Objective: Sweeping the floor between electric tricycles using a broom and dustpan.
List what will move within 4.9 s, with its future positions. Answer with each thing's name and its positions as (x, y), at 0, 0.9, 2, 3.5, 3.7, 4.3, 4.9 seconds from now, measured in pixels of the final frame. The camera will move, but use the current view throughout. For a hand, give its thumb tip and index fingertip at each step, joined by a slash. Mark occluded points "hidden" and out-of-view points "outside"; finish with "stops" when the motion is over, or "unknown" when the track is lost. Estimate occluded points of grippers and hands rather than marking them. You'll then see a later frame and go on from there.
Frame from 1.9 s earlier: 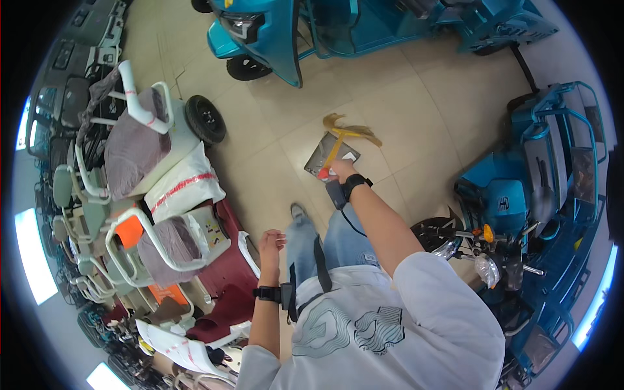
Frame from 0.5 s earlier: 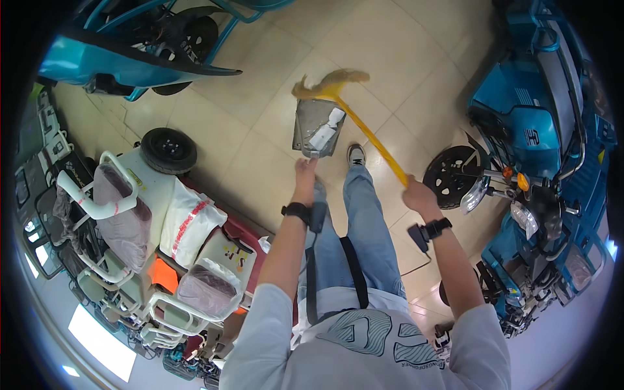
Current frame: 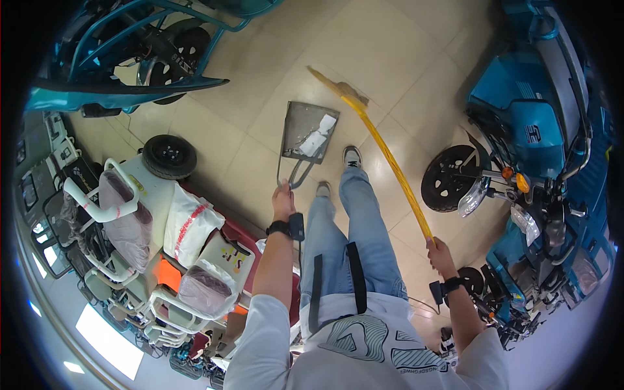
yellow-handled broom: (383, 148) (370, 201) (388, 192) (442, 31) (461, 37) (440, 28) (445, 13)
gray long-handled dustpan: (308, 135) (289, 176) (281, 182) (370, 10) (377, 1) outside outside
left hand: (284, 179)/(288, 187) (294, 196)/(293, 201) (263, 242)/(265, 244) (330, 40)/(332, 48) (353, 22)/(355, 30) (370, 10)/(370, 18) (371, 8)/(372, 15)
right hand: (429, 238)/(430, 250) (409, 300)/(404, 308) (407, 266)/(402, 271) (453, 75)/(456, 71) (496, 95)/(495, 90) (474, 68)/(467, 72) (484, 59)/(479, 57)

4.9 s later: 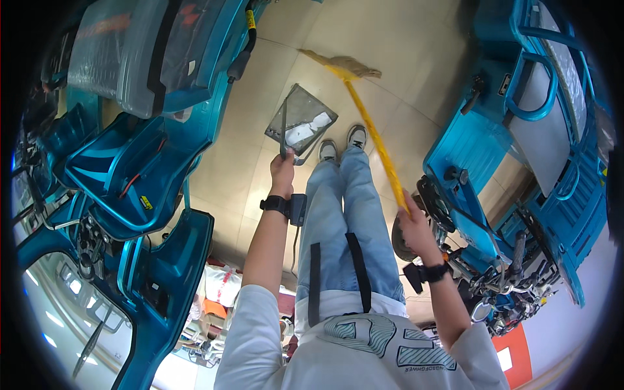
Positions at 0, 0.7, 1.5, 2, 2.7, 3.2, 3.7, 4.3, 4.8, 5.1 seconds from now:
yellow-handled broom: (373, 132) (353, 86) (337, 140) (288, 89) (369, 145) (369, 123) (364, 162) (354, 169) (321, 196) (330, 207)
gray long-handled dustpan: (300, 122) (299, 126) (287, 151) (288, 166) (306, 139) (302, 147) (291, 163) (281, 167) (273, 173) (270, 177)
left hand: (292, 150)/(296, 155) (282, 174)/(285, 176) (251, 230)/(254, 227) (251, 255)/(252, 252) (249, 220)/(253, 219) (262, 218)/(264, 216) (268, 214)/(271, 214) (270, 211)/(274, 213) (276, 206)/(280, 212) (273, 207)/(277, 211)
right hand: (402, 214)/(405, 195) (393, 160)/(394, 140) (403, 202)/(396, 188) (317, 120)/(313, 112) (402, 229)/(406, 213) (380, 201)/(388, 182) (399, 254)/(404, 235) (401, 236)/(403, 219) (365, 253)/(363, 241) (374, 287)/(376, 271)

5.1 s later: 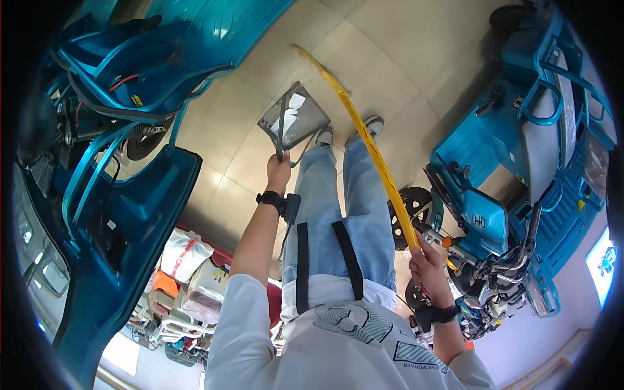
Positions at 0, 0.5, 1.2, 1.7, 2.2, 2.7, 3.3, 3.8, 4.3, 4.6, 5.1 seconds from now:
yellow-handled broom: (373, 151) (349, 170) (327, 169) (367, 152) (357, 180) (460, 179) (444, 146) (408, 212) (389, 218) (409, 200) (454, 136)
gray long-handled dustpan: (293, 118) (284, 119) (274, 125) (282, 130) (294, 119) (294, 111) (338, 76) (343, 93) (322, 99) (325, 104) (332, 83)
left hand: (287, 151)/(288, 159) (285, 151)/(286, 157) (286, 150)/(288, 151) (290, 142)/(291, 144) (277, 149)/(277, 151) (250, 135)/(248, 139) (261, 123)/(265, 119) (294, 98)/(291, 103) (295, 97)/(292, 97) (287, 103)/(286, 108) (298, 129)/(298, 133)
right hand: (413, 246)/(411, 231) (393, 260)/(389, 246) (375, 254)/(374, 239) (372, 217)/(374, 204) (389, 283)/(389, 266) (438, 240)/(436, 230) (423, 173)/(419, 174) (376, 263)/(369, 265) (355, 281)/(355, 282) (388, 266)/(386, 268) (463, 231)/(457, 241)

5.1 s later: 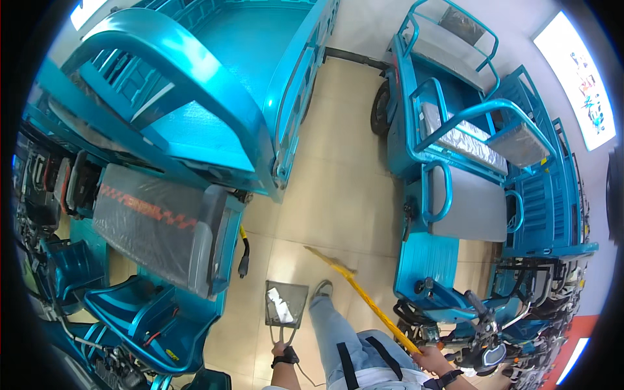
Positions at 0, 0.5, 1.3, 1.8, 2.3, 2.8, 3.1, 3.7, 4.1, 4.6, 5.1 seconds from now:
yellow-handled broom: (371, 304) (376, 247) (381, 120) (372, 69) (370, 37) (373, 35) (376, 41) (375, 62) (377, 71) (378, 75) (408, 83)
left hand: (282, 343)/(283, 345) (308, 283)/(313, 284) (395, 150)/(396, 156) (383, 85)/(385, 91) (370, 45)/(374, 49) (354, 45)/(355, 49) (345, 43)/(347, 47) (338, 49)/(339, 52) (333, 61)/(334, 65) (335, 66)/(335, 70) (330, 66)/(330, 71)
right hand: (412, 356)/(415, 362) (395, 297)/(395, 304) (401, 146)/(394, 153) (387, 77)/(383, 76) (375, 43)/(372, 42) (369, 37)/(367, 36) (363, 40)/(361, 40) (365, 58)/(365, 62) (370, 68)/(372, 73) (377, 73)/(378, 78) (373, 85)/(374, 88)

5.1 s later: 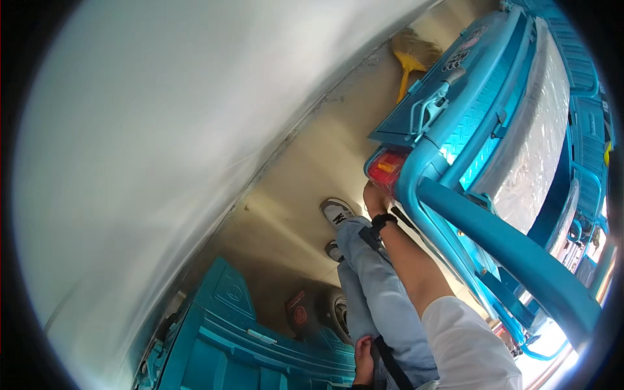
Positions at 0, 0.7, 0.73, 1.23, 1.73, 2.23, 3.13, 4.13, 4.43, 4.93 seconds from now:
yellow-handled broom: (403, 86) (377, 244) (389, 249) (350, 328) (298, 276) (339, 327) (358, 271) (357, 283) (362, 274) (370, 284)
left hand: (367, 342)/(370, 339) (356, 340)/(359, 335) (355, 338)/(359, 333) (352, 334)/(357, 328) (331, 354)/(336, 347) (387, 324)/(391, 322) (404, 287)/(396, 283) (403, 295)/(397, 293) (408, 299)/(395, 290) (414, 306)/(400, 299)
right hand: (370, 185)/(374, 185) (403, 311)/(412, 292) (412, 313)/(421, 295) (461, 339)/(449, 328) (364, 286)/(356, 275) (422, 360)/(418, 343) (427, 336)/(427, 316) (424, 344)/(425, 324) (431, 350)/(432, 328) (434, 356)/(435, 338)

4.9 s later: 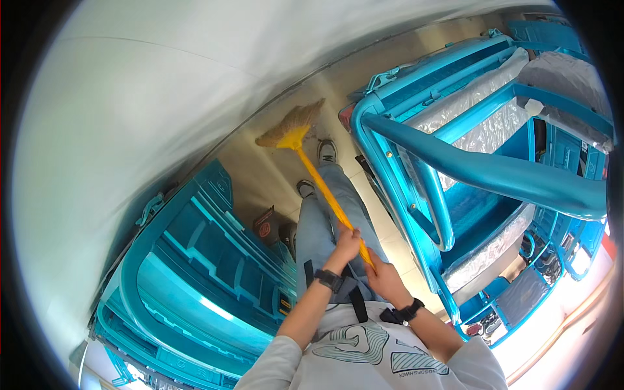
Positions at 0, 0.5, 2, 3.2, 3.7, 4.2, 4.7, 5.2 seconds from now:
yellow-handled broom: (326, 193) (353, 175) (348, 156) (342, 155) (335, 186) (345, 200) (313, 159) (334, 213)
left hand: (358, 227)/(348, 222) (366, 225)/(358, 206) (315, 217)/(318, 209) (304, 251)/(309, 243) (311, 247)/(318, 239) (303, 262)/(308, 255) (304, 266)/(308, 258) (299, 266)/(304, 259)
right hand: (366, 265)/(369, 249) (362, 246)/(363, 241) (329, 190)/(337, 185) (355, 211)/(363, 199) (376, 245)/(378, 232) (392, 245)/(391, 233) (363, 200)/(361, 192) (395, 248)/(392, 233)

